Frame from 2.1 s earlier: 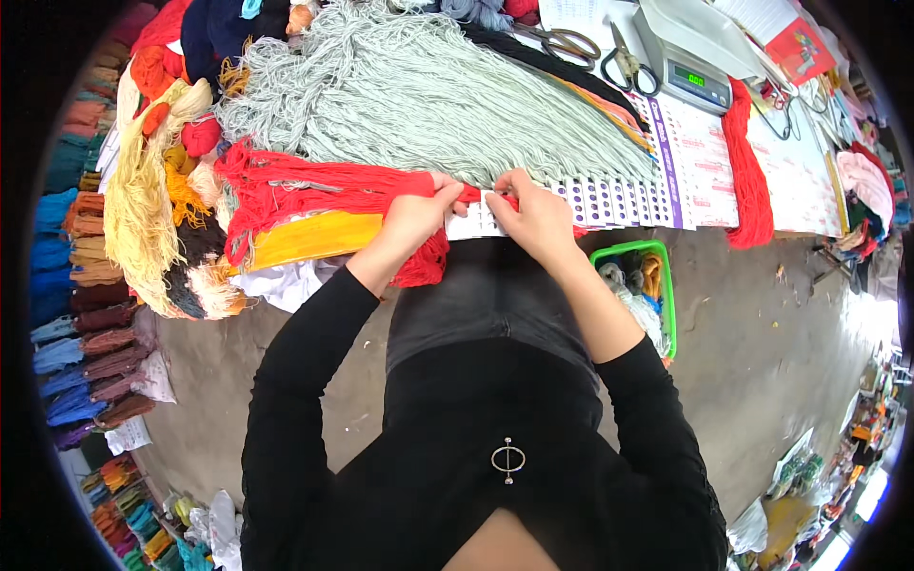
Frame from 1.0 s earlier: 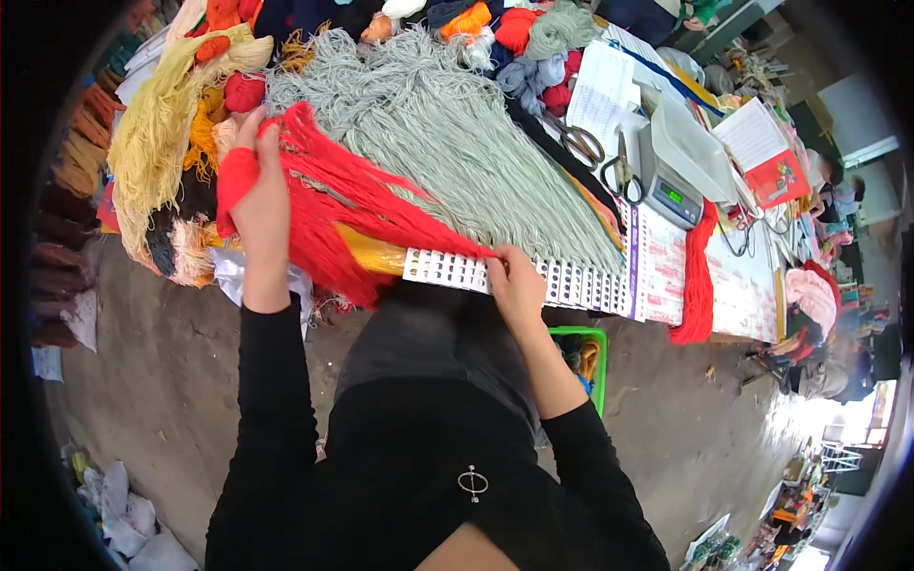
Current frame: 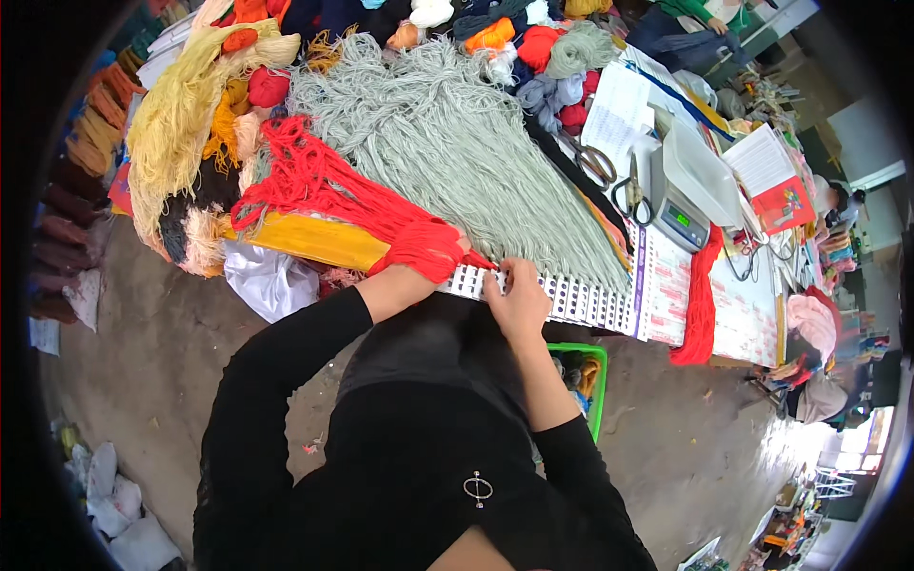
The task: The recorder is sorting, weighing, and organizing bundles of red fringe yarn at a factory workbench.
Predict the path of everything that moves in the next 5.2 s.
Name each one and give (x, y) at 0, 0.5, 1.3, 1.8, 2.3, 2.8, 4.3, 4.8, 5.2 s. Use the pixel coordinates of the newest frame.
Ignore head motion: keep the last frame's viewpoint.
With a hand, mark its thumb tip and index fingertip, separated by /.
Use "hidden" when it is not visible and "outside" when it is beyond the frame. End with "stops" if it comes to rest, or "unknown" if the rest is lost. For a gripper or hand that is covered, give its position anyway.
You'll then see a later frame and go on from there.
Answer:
red yarn bundle: (423, 248) (336, 208) (461, 279) (450, 275) (378, 272) (421, 275) (421, 296) (436, 296) (449, 294)
red yarn strand: (478, 261) (428, 205) hidden hidden hidden hidden hidden hidden hidden
red yarn strand: hidden hidden hidden hidden (574, 320) (637, 326) (498, 267) (504, 252) (501, 264)
left hand: (458, 261)/(461, 253) (364, 158)/(373, 153) (461, 211)/(516, 238) (449, 204)/(506, 221) (336, 177)/(378, 198) (446, 219)/(474, 234) (481, 248)/(480, 264) (500, 254)/(516, 247) (489, 251)/(490, 258)
right hand: (489, 277)/(506, 267) (492, 277)/(506, 269) (482, 283)/(476, 280) (479, 278)/(469, 280) (677, 335)/(670, 318) (629, 298)/(624, 291) (505, 273)/(514, 264) (526, 270)/(531, 262) (501, 277)/(505, 266)

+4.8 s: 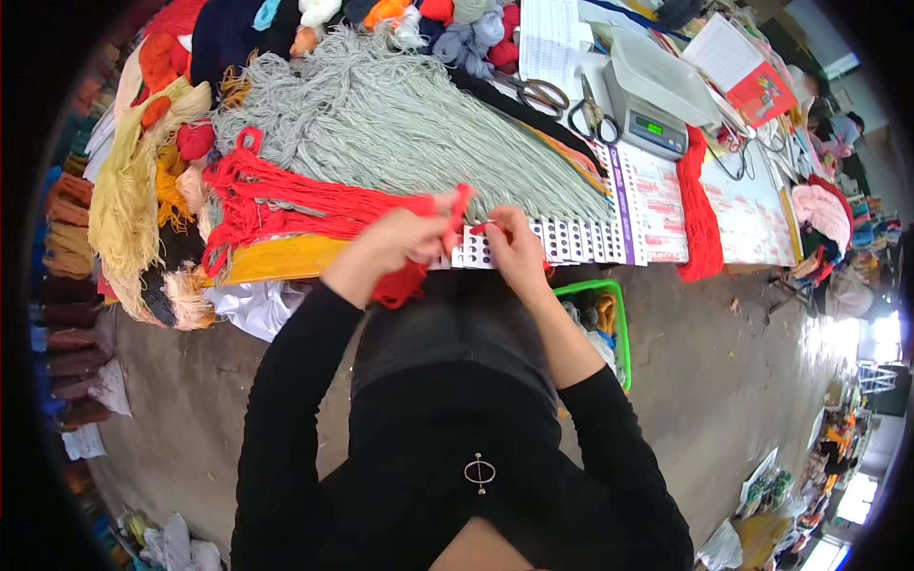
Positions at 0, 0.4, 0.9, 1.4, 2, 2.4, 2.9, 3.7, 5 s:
red yarn bundle: (401, 280) (409, 275) (325, 238) (357, 225) (404, 228) (253, 246) (411, 256) (258, 283) (421, 238)
red yarn strand: (460, 214) (459, 227) (448, 226) (437, 223) (461, 229) (357, 187) hidden hidden hidden
red yarn strand: hidden hidden hidden hidden hidden hidden hidden (595, 276) (492, 232)
left hand: (451, 218)/(469, 205) (437, 219)/(441, 225) (405, 210)/(403, 201) (403, 206)/(399, 197) (439, 228)/(442, 219) (256, 146)/(253, 138) (393, 177)/(463, 185) (165, 237)/(179, 215) (467, 233)/(465, 236)
right hand: (491, 226)/(494, 216) (467, 241)/(469, 228) (486, 235)/(492, 232) (461, 241)/(477, 225) (465, 240)/(480, 225) (460, 243)/(474, 228) (437, 252)/(433, 252) (761, 301)/(756, 298) (491, 234)/(497, 229)

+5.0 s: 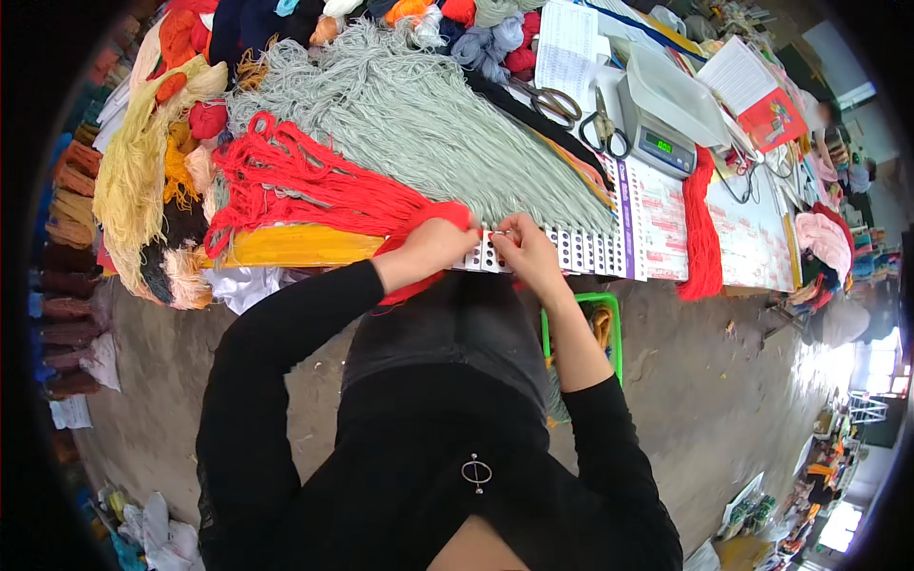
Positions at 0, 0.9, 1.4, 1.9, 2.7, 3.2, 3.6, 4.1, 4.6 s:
red yarn bundle: (426, 236) (445, 240) (350, 246) (398, 237) (420, 218) (263, 208) (422, 248) (428, 245) (321, 264)
red yarn strand: (497, 236) (497, 250) (415, 191) (477, 232) (482, 229) (366, 166) hidden hidden hidden
left hand: (472, 235)/(470, 237) (495, 253)/(496, 258) (308, 145)/(322, 147) (453, 229)/(452, 224) (457, 220)/(455, 213) (298, 117)/(302, 97) (409, 169)/(480, 184) (416, 170)/(481, 172) (258, 184)/(294, 185)
right hand: (497, 237)/(503, 233) (503, 230)/(503, 223) (488, 241)/(493, 235) (500, 240)/(506, 231) (491, 244)/(504, 236) (484, 247)/(498, 239) (455, 250)/(447, 244) (465, 240)/(456, 238) (712, 296)/(703, 278)

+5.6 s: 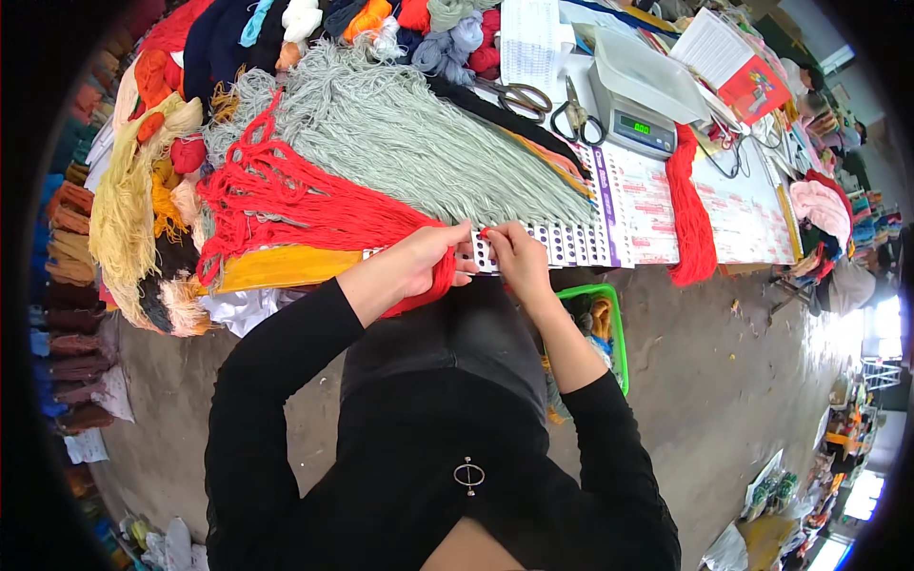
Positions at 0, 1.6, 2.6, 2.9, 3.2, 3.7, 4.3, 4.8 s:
red yarn bundle: (433, 278) (392, 277) (409, 269) (405, 263) (342, 279) (377, 265) (424, 274) (413, 280)
red yarn strand: (487, 234) (460, 227) hidden hidden hidden hidden hidden hidden
red yarn strand: hidden hidden hidden (443, 255) (527, 280) (669, 314) (496, 244) (486, 235)
left hand: (467, 222)/(477, 241) (428, 206)/(432, 219) (390, 202)/(457, 204) (382, 195)/(448, 193) (297, 214)/(335, 226) (391, 200)/(418, 206) (485, 235)/(489, 238) (461, 214)/(467, 223)
right hand: (491, 235)/(492, 237) (471, 253)/(487, 232) (446, 275)/(432, 272) (456, 271)/(446, 278) (628, 270)/(616, 258) (622, 239)/(620, 230) (502, 237)/(505, 235) (501, 236)/(507, 229)

